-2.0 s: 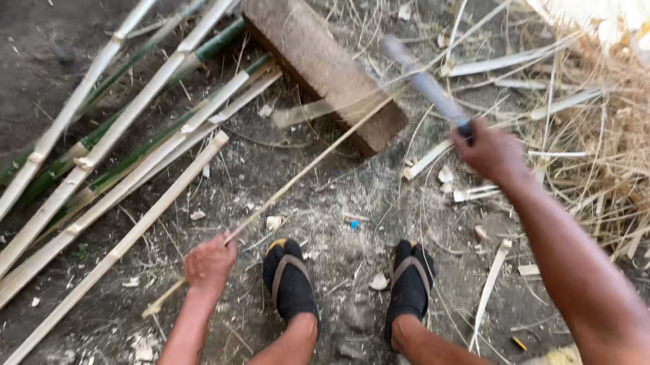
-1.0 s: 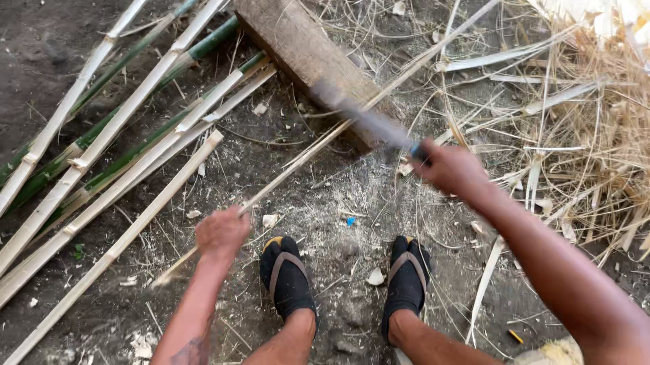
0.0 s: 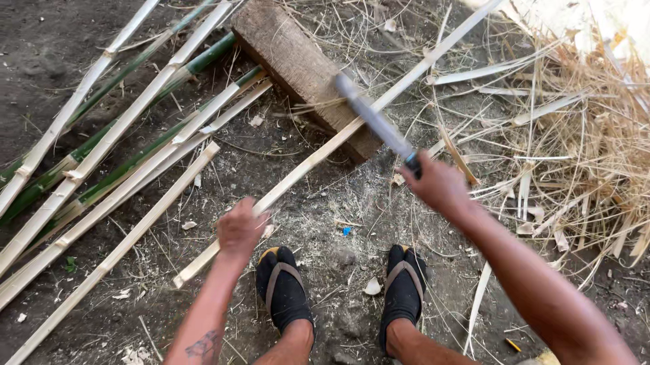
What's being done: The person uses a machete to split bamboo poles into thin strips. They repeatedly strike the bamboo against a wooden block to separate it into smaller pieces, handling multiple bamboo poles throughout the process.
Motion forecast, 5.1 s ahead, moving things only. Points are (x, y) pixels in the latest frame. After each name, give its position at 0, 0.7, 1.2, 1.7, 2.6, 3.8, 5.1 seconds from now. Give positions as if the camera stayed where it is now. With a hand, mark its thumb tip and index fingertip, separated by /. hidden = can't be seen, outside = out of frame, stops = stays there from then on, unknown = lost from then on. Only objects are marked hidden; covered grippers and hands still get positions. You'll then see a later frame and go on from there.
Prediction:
machete with black handle: (383, 129) (388, 126) (443, 83) (341, 159) (377, 124) (399, 125) (445, 99)
long split bamboo strip: (350, 129) (343, 139) (328, 145) (340, 137) (328, 142) (326, 153) (318, 161)
left hand: (268, 209)/(256, 209) (264, 216)/(260, 227) (221, 248)/(216, 242) (284, 198)/(275, 207) (267, 216)/(257, 226) (317, 162)/(321, 151) (247, 221)/(239, 231)
right hand: (398, 176)/(414, 180) (395, 171)/(414, 171) (445, 135)/(461, 136) (362, 207)/(380, 204) (402, 172)/(417, 169) (404, 178)/(416, 183) (454, 143)/(468, 146)

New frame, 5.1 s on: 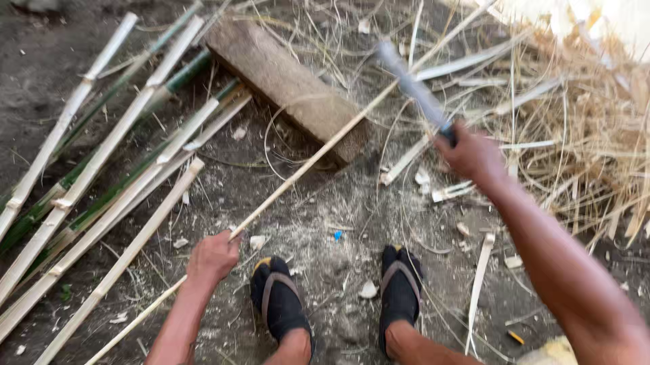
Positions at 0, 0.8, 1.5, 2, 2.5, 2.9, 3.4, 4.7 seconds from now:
machete with black handle: (421, 97) (397, 109) (420, 98) (351, 149) (364, 137) (451, 73) (356, 148) (351, 153)
long split bamboo strip: (305, 167) (299, 184) (299, 179) (313, 171) (305, 175) (301, 177) (313, 176) (316, 171)
left hand: (239, 232)/(232, 243) (258, 231)/(250, 243) (255, 236)/(244, 240) (293, 202)/(284, 211) (266, 221)/(257, 236) (234, 250)/(232, 263) (285, 211)/(275, 229) (308, 188)/(304, 195)
right hand: (434, 140)/(450, 141) (404, 153)/(426, 156) (439, 148)/(462, 142) (374, 199)/(394, 198) (394, 179)/(405, 179) (458, 125)/(474, 128) (375, 199)/(394, 198) (378, 201)/(393, 201)

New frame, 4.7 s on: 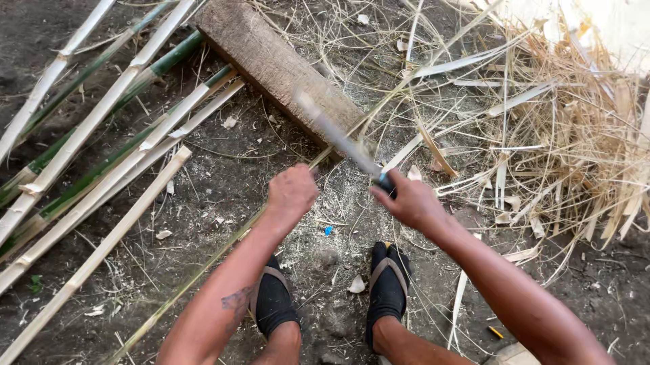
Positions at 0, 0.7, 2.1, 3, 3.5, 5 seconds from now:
machete with black handle: (349, 148) (386, 108) (323, 178) (410, 93) (355, 143) (326, 167)
long split bamboo strip: (312, 165) (289, 173) (276, 171) (276, 175) (289, 172) (277, 177)
left hand: (303, 181)/(299, 188) (240, 226)/(225, 250) (235, 205)/(223, 231) (224, 221)/(209, 242) (255, 201)/(248, 215) (241, 214)/(230, 226)
right hand: (374, 198)/(389, 199) (397, 151)/(415, 127) (372, 201)/(382, 193) (423, 139)/(445, 137) (374, 184)/(392, 184) (361, 209)/(368, 206)

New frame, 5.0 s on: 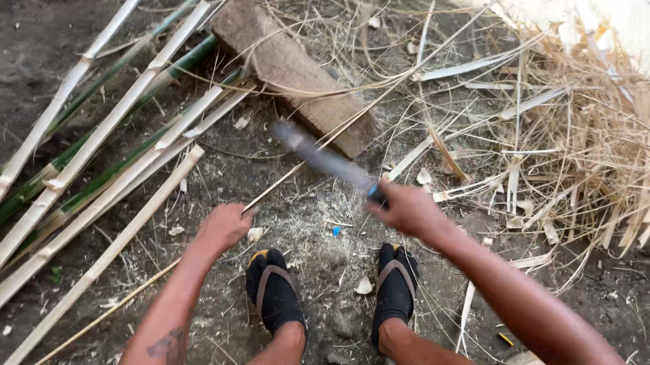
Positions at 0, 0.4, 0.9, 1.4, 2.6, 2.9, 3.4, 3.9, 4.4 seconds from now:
machete with black handle: (336, 165) (444, 91) (361, 151) (388, 130) (324, 186) (328, 190) (361, 163) (459, 79) (390, 131)
long split bamboo strip: (287, 174) (280, 179) (308, 163) (297, 169) (301, 174) (297, 175) (280, 183) (275, 185) (290, 184)
left hand: (252, 210)/(242, 222) (201, 251)/(186, 261) (297, 176)/(292, 183) (263, 200)/(253, 213) (292, 191)/(290, 204) (288, 190)/(281, 211) (244, 216)/(232, 230) (217, 238)/(211, 249) (277, 201)/(266, 214)
right hand: (370, 207)/(378, 204) (454, 142)/(473, 144) (382, 197)/(402, 188) (403, 183)/(419, 186) (368, 211)/(384, 205) (373, 216)/(388, 210) (411, 190)/(428, 183) (460, 126)/(476, 131) (404, 189)/(419, 191)

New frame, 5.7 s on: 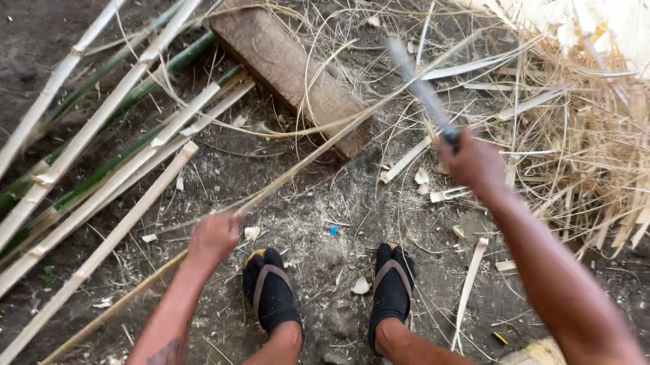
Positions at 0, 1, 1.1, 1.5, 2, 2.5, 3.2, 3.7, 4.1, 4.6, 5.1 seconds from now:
machete with black handle: (427, 97) (332, 179) (406, 114) (320, 184) (397, 117) (385, 119) (333, 177) (326, 192) (472, 111) (374, 109) (342, 140)
long split bamboo strip: (274, 186) (281, 188) (276, 193) (281, 176) (290, 168) (274, 181) (271, 186) (270, 194) (252, 195) (144, 110) (152, 112)
left hand: (241, 212)/(238, 232) (272, 197)/(263, 206) (254, 213)/(244, 226) (255, 197)/(246, 209) (315, 159)/(305, 163) (286, 181)/(279, 188) (267, 191)/(257, 208) (263, 196)/(260, 204) (240, 205)/(231, 217) (142, 116)/(136, 117) (149, 123)/(143, 124)
right hand: (437, 147)/(451, 153) (385, 209)/(400, 201) (424, 157)/(442, 156) (366, 214)/(380, 206) (404, 169)/(420, 176) (405, 171)/(420, 174) (376, 205)/(396, 196) (374, 219)/(393, 216) (466, 144)/(470, 164) (369, 157)/(359, 165) (349, 164)/(352, 179)

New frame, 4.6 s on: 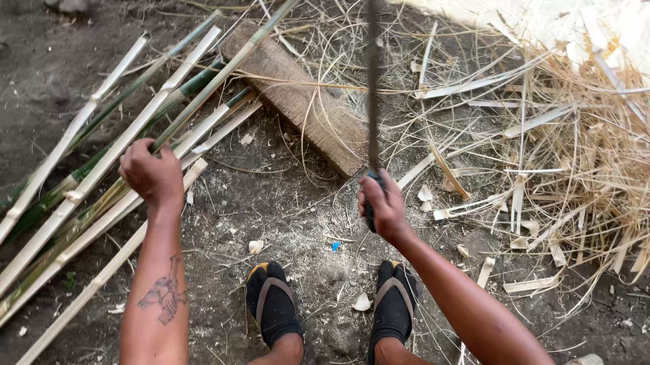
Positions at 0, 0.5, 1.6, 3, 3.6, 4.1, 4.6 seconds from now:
machete with black handle: (373, 127) (345, 155) (382, 223) (354, 309) stops
long split bamboo strip: (165, 138) (171, 139) (185, 207) (418, 254) (262, 141) (126, 190) (251, 237)
left hand: (163, 143)/(157, 144) (169, 149)/(164, 150) (184, 230)/(174, 212) (271, 312)/(264, 323) (320, 193)/(332, 218) (155, 230)/(188, 238) (309, 253)/(321, 252)
right hand: (368, 173)/(361, 181) (351, 181)/(356, 195) (439, 249)/(448, 239) outside (358, 251)/(347, 265) (350, 204)/(358, 221) (427, 185)/(428, 198)

